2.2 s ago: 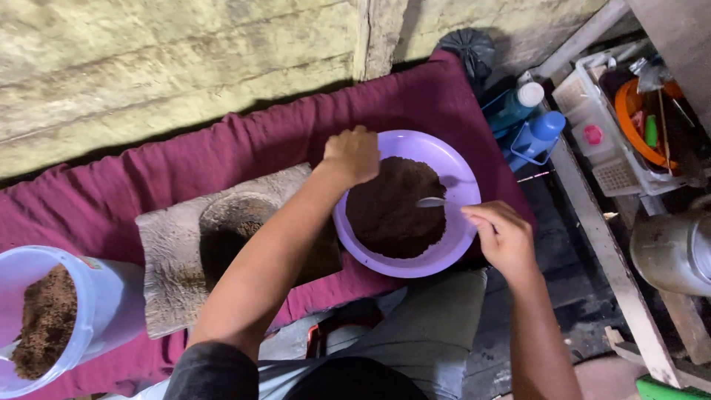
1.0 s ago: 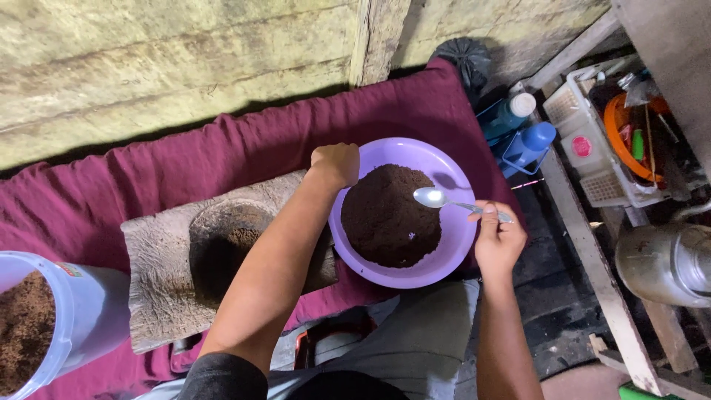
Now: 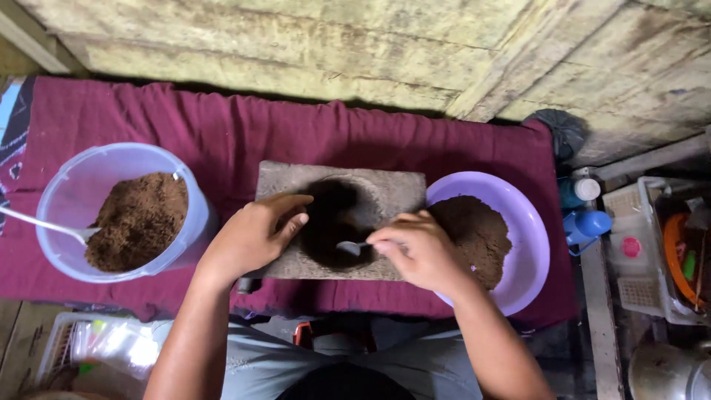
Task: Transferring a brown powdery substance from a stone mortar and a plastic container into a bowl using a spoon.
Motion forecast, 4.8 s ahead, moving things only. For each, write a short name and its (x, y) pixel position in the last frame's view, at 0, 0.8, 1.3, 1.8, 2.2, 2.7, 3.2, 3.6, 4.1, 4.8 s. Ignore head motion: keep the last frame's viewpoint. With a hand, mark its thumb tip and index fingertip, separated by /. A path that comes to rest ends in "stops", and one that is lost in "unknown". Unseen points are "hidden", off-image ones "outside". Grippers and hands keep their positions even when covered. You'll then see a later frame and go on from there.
small metal spoon: (372, 244) (380, 232) (378, 234) (353, 243) (347, 250) (369, 223) (370, 197) (373, 219) (373, 208) (467, 212)
left hand: (298, 219)/(309, 207) (288, 213)/(302, 204) (287, 213)/(302, 206) (290, 214)/(305, 205) (290, 213)/(305, 205) (290, 213)/(305, 206) (290, 215)/(304, 206) (290, 214)/(306, 205) (296, 212)/(304, 191) (371, 196)/(419, 185)
right hand: (375, 242)/(372, 247) (372, 249)/(382, 247) (379, 248)/(379, 249) (366, 253)/(355, 253) (363, 246)/(356, 258) (384, 220)/(376, 227) (385, 212)/(374, 204) (384, 215)/(379, 221) (396, 192)/(386, 198) (502, 191)/(485, 198)

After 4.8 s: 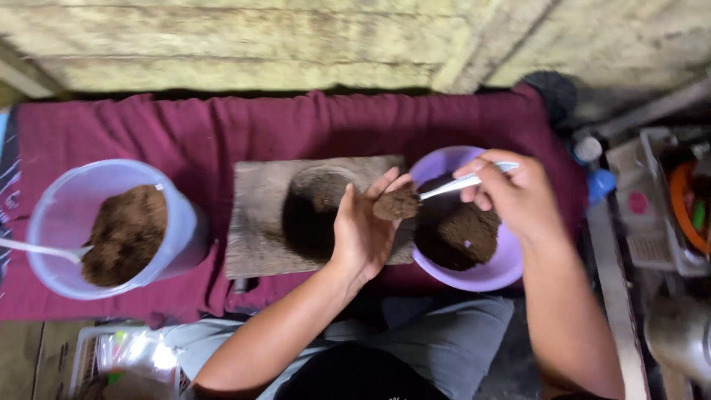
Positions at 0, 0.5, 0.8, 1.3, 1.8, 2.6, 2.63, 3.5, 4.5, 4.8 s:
small metal spoon: (442, 189) (502, 242) (511, 244) (537, 216) (352, 232) (318, 219) (322, 215) (334, 188) (349, 224) (347, 204)
left hand: (347, 184)/(395, 168) (460, 198)/(453, 199) (445, 192)/(442, 194) (443, 182)/(449, 181) (260, 203)/(274, 187) (268, 214)/(278, 195) (268, 214)/(278, 195) (273, 212)/(280, 194) (277, 214)/(279, 194) (258, 204)/(264, 175)
right hand: (474, 164)/(458, 173) (519, 250)/(511, 244) (529, 247)/(521, 246) (588, 216)/(570, 216) (366, 224)/(362, 232) (329, 218)/(325, 227) (333, 213)/(329, 223) (363, 197)/(343, 191) (373, 206)/(366, 213) (378, 185)/(366, 195)

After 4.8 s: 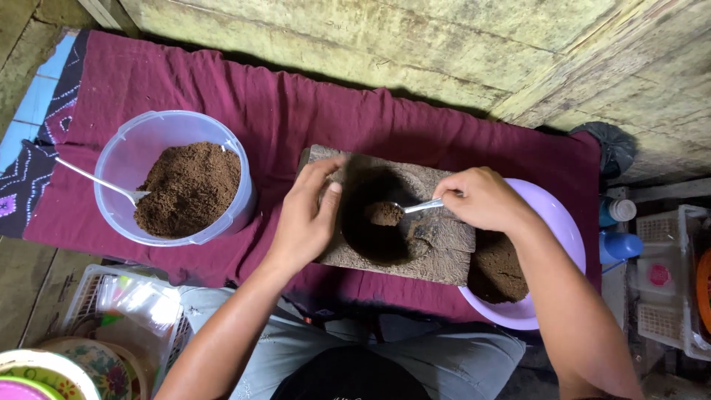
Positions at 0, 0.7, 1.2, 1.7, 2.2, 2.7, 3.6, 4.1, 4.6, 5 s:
small metal spoon: (413, 208) (486, 210) (557, 268) (519, 279) (550, 257) (505, 287) (567, 244) (499, 238) (490, 219) (469, 210)
left hand: (337, 188)/(349, 160) (391, 184)/(444, 181) (534, 215)/(532, 207) (470, 198)/(465, 196) (466, 201)/(466, 196) (465, 203)/(465, 194) (487, 213)/(492, 206) (356, 192)/(363, 168) stops
right hand: (452, 197)/(434, 203) (534, 206)/(516, 205) (595, 296)/(580, 285) (545, 296)/(538, 291) (563, 289)/(559, 273) (536, 306)/(526, 301) (587, 272)/(581, 265) (540, 253)/(517, 249) (552, 209)/(524, 218) (518, 199)/(499, 206)

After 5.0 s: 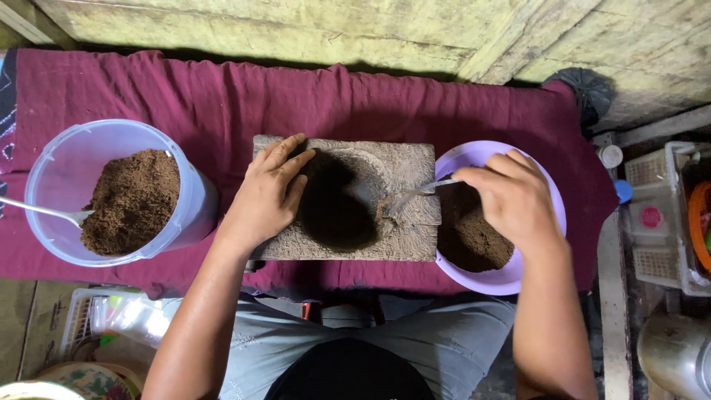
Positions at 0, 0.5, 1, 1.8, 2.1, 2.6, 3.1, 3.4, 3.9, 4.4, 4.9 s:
small metal spoon: (427, 187) (387, 209) (373, 179) (357, 205) (363, 214) (365, 178) (377, 210) (378, 226) (382, 233) (381, 227) (398, 193)
left hand: (304, 180)/(315, 153) (307, 180)/(318, 155) (304, 180)/(317, 154) (309, 182)/(318, 154) (310, 183)/(319, 154) (309, 182)/(318, 154) (311, 183)/(320, 156) (311, 183)/(320, 155) (311, 182)/(320, 155) (288, 173)/(307, 152) (292, 186)/(333, 165)
right hand: (474, 169)/(457, 179) (416, 208)/(399, 208) (411, 186)/(388, 176) (376, 197)/(360, 202) (379, 203)/(366, 207) (388, 175)/(372, 175) (399, 199)/(388, 206) (403, 216)/(392, 219) (413, 228)/(397, 231) (416, 216)/(401, 222) (441, 179)/(422, 184)

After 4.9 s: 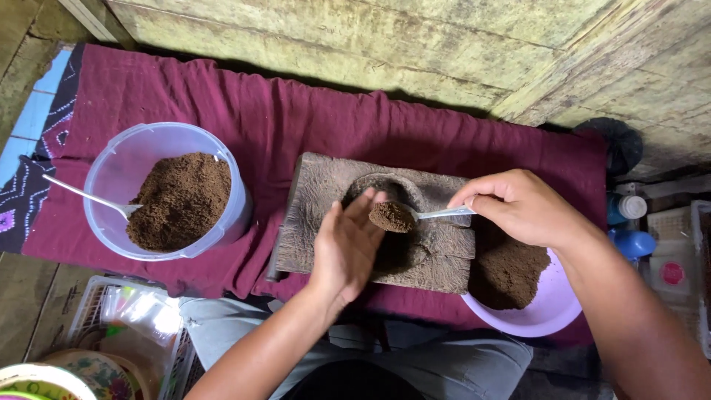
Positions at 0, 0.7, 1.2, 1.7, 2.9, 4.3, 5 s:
small metal spoon: (431, 214) (571, 268) (514, 296) (510, 242) (535, 300) (556, 240) (396, 213)
left hand: (334, 198)/(371, 182) (514, 181)/(529, 180) (462, 220)/(455, 207) (463, 216)/(457, 207) (464, 220)/(459, 207) (453, 246)/(461, 226) (316, 228)/(324, 202)
right hand: (476, 205)/(456, 209) (621, 291)/(598, 276) (542, 320)/(539, 309) (520, 270)/(514, 252) (546, 329)/(542, 315) (583, 274)/(571, 254) (411, 209)/(404, 212)

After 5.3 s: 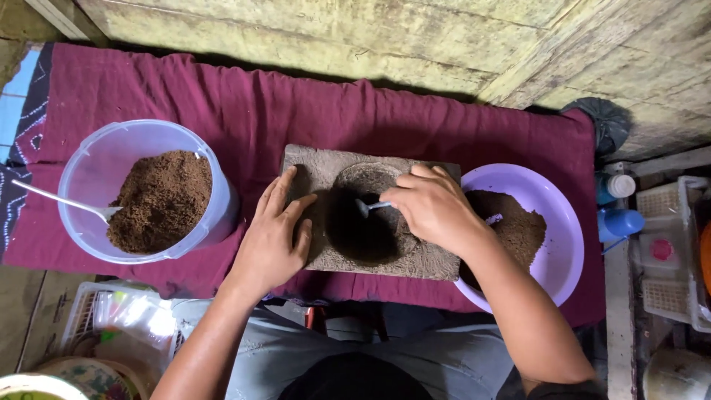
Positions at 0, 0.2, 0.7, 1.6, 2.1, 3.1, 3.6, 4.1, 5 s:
small metal spoon: (380, 204) (377, 202) (384, 220) (379, 225) (381, 198) (378, 200) (389, 207) (393, 236) (388, 256)
right hand: (394, 200)/(386, 200) (390, 194)/(389, 197) (395, 213)/(390, 215) (395, 220)/(388, 219) (410, 194)/(398, 200) (401, 202)/(392, 202) (422, 211)/(405, 203) (420, 237)/(409, 243) (419, 260)/(403, 258)

